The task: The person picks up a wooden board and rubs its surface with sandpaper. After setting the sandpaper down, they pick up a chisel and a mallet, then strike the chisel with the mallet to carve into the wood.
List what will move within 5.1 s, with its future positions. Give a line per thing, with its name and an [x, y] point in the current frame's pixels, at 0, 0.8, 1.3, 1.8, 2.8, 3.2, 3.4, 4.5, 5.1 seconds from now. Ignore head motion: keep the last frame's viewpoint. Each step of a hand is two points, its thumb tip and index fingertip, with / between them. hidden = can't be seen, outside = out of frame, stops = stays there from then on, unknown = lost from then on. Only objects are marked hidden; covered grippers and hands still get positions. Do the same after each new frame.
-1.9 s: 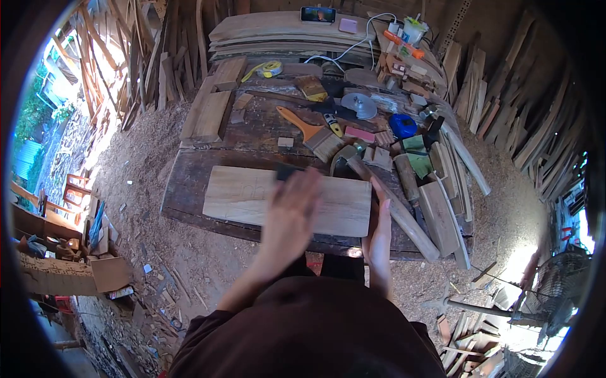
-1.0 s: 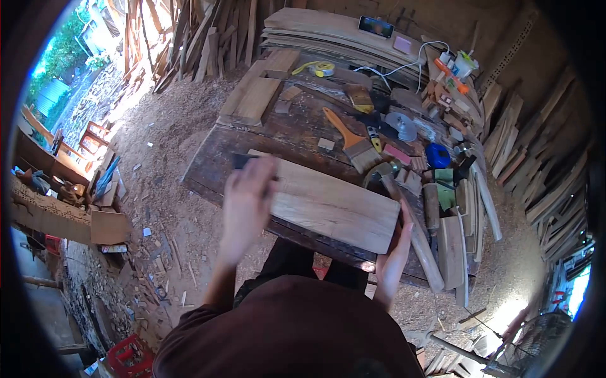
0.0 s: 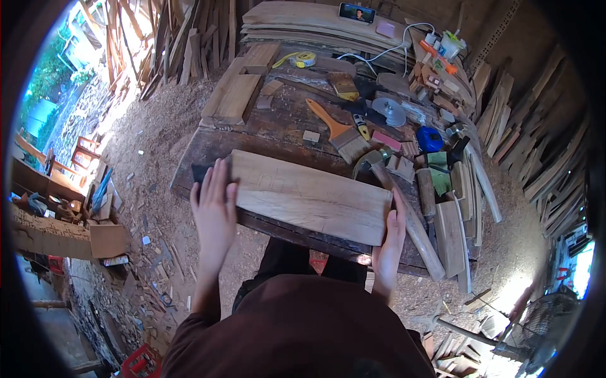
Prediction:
black sandpaper sheet: [203, 177] [289, 122] [283, 123] stops
left hand: [233, 186]/[225, 165] [288, 177]/[295, 148] [214, 332]/[227, 324] [230, 340]/[245, 330] [233, 339]/[249, 326] [237, 340]/[249, 328] [235, 342]/[247, 332] [237, 339]/[246, 330] [214, 253]/[222, 249]

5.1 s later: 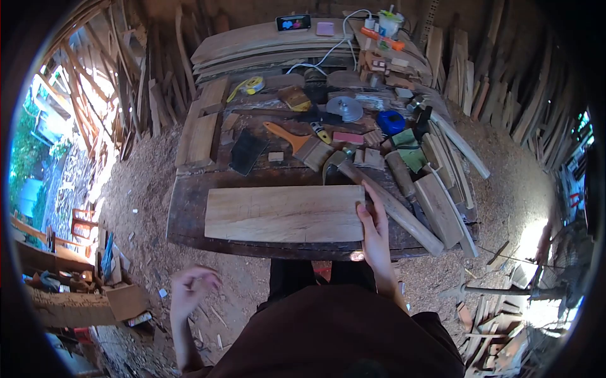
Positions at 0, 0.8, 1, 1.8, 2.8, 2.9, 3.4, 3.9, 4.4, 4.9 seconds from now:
light wooden board: [286, 214] [280, 219] [279, 219] [279, 222] stops
left hand: [217, 286]/[223, 281] [201, 213]/[200, 201] [191, 219]/[199, 213] [184, 230]/[198, 225] [186, 231]/[194, 219] [186, 231]/[193, 219] [186, 231]/[194, 219] [186, 231]/[193, 219] [187, 231]/[195, 219] [181, 231]/[195, 224]
right hand: [359, 207]/[365, 183] [354, 224]/[370, 196] [354, 224]/[367, 194] [373, 219]/[375, 210] [380, 208]/[380, 206] [380, 209]/[381, 208] [383, 205]/[381, 204] [368, 218]/[369, 208] [366, 217]/[370, 208] [352, 216]/[370, 209]

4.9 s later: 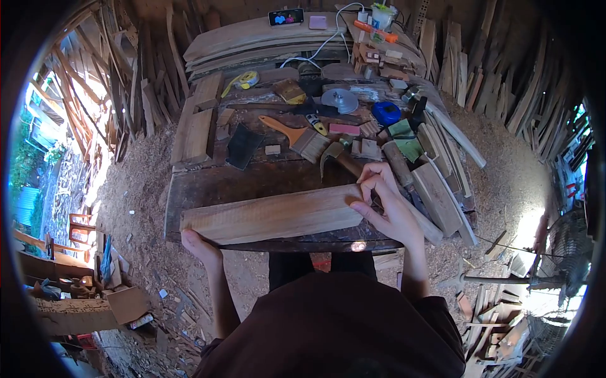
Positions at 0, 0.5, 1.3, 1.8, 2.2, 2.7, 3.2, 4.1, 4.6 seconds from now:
light wooden board: [275, 216] [219, 198] [264, 179] [257, 186] [284, 148] [275, 146] [270, 141] stops
chisel with thick wooden handle: [401, 170] [401, 170] [394, 158] [429, 135] [424, 193] [394, 175] [371, 179] [364, 179] [349, 181]
left hand: [180, 229]/[194, 221] [119, 205]/[105, 174] [203, 178]/[178, 102] [221, 182]/[182, 100] [265, 49]/[251, 52] [262, 46]/[249, 49] [236, 40]/[245, 42] [230, 41]/[245, 45] [230, 41]/[242, 43]
right hand: [352, 206]/[370, 198] [371, 223]/[383, 218] [390, 165]/[406, 157] [420, 137]/[431, 120] [397, 199]/[412, 171] [370, 166]/[381, 156] [342, 166]/[352, 160] [336, 172]/[348, 164] [329, 170]/[340, 161]

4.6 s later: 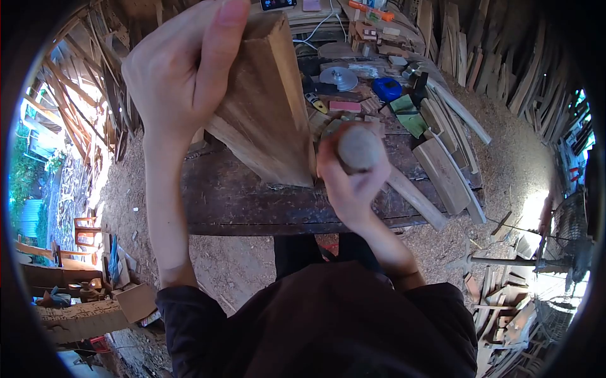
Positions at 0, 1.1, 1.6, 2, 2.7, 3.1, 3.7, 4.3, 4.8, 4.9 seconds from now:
light wooden board: [268, 109] [262, 110] [265, 109] [262, 108] [270, 106] [271, 104] [269, 105] [274, 100] [250, 101] [252, 99]
chisel with thick wooden handle: [353, 153] [345, 155] [388, 164] [340, 150] [362, 135] [368, 143] [378, 155] [381, 148] [358, 147] [361, 145]
left hand: [215, 6]/[230, 15] [215, 6]/[231, 18] [216, 4]/[232, 15] [219, 2]/[236, 14] [213, 2]/[232, 14] [212, 0]/[231, 13] [214, 1]/[231, 15] outside/[234, 4] [173, 3]/[199, 8] [178, 2]/[201, 9]
right hand: [331, 142]/[342, 131] [318, 153]/[333, 138] [330, 154]/[343, 138] [317, 151]/[329, 138] [331, 141]/[341, 128] [328, 142]/[338, 130] [332, 144]/[342, 136] [335, 145]/[346, 134] [316, 151]/[329, 133] [319, 149]/[333, 131]

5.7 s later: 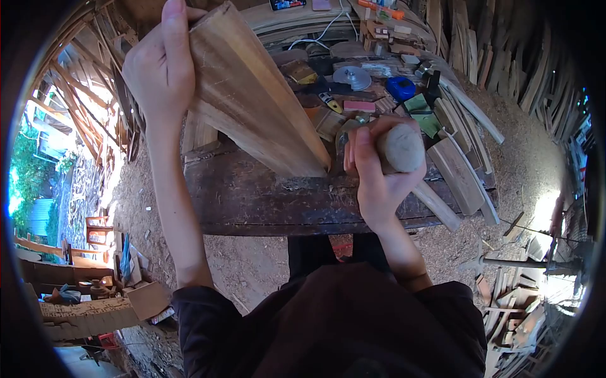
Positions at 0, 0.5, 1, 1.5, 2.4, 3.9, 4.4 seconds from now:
light wooden board: [258, 99] [260, 103] [247, 105] [251, 104] [251, 103] [251, 176] [257, 177]
chisel with thick wooden handle: [390, 150] [369, 141] [397, 150] [367, 145] [374, 141] [436, 211] [444, 202]
left hand: [169, 11]/[195, 15] outside/[210, 10] [156, 19]/[184, 20] [155, 19]/[184, 20] [150, 20]/[182, 20] [170, 217]/[201, 212] [171, 218]/[197, 206]
right hand: [345, 140]/[362, 131] [338, 134]/[350, 128] [367, 130]/[377, 128] [324, 148]/[340, 134] [334, 138]/[350, 129] [469, 199]/[465, 205] [435, 196]/[435, 186]

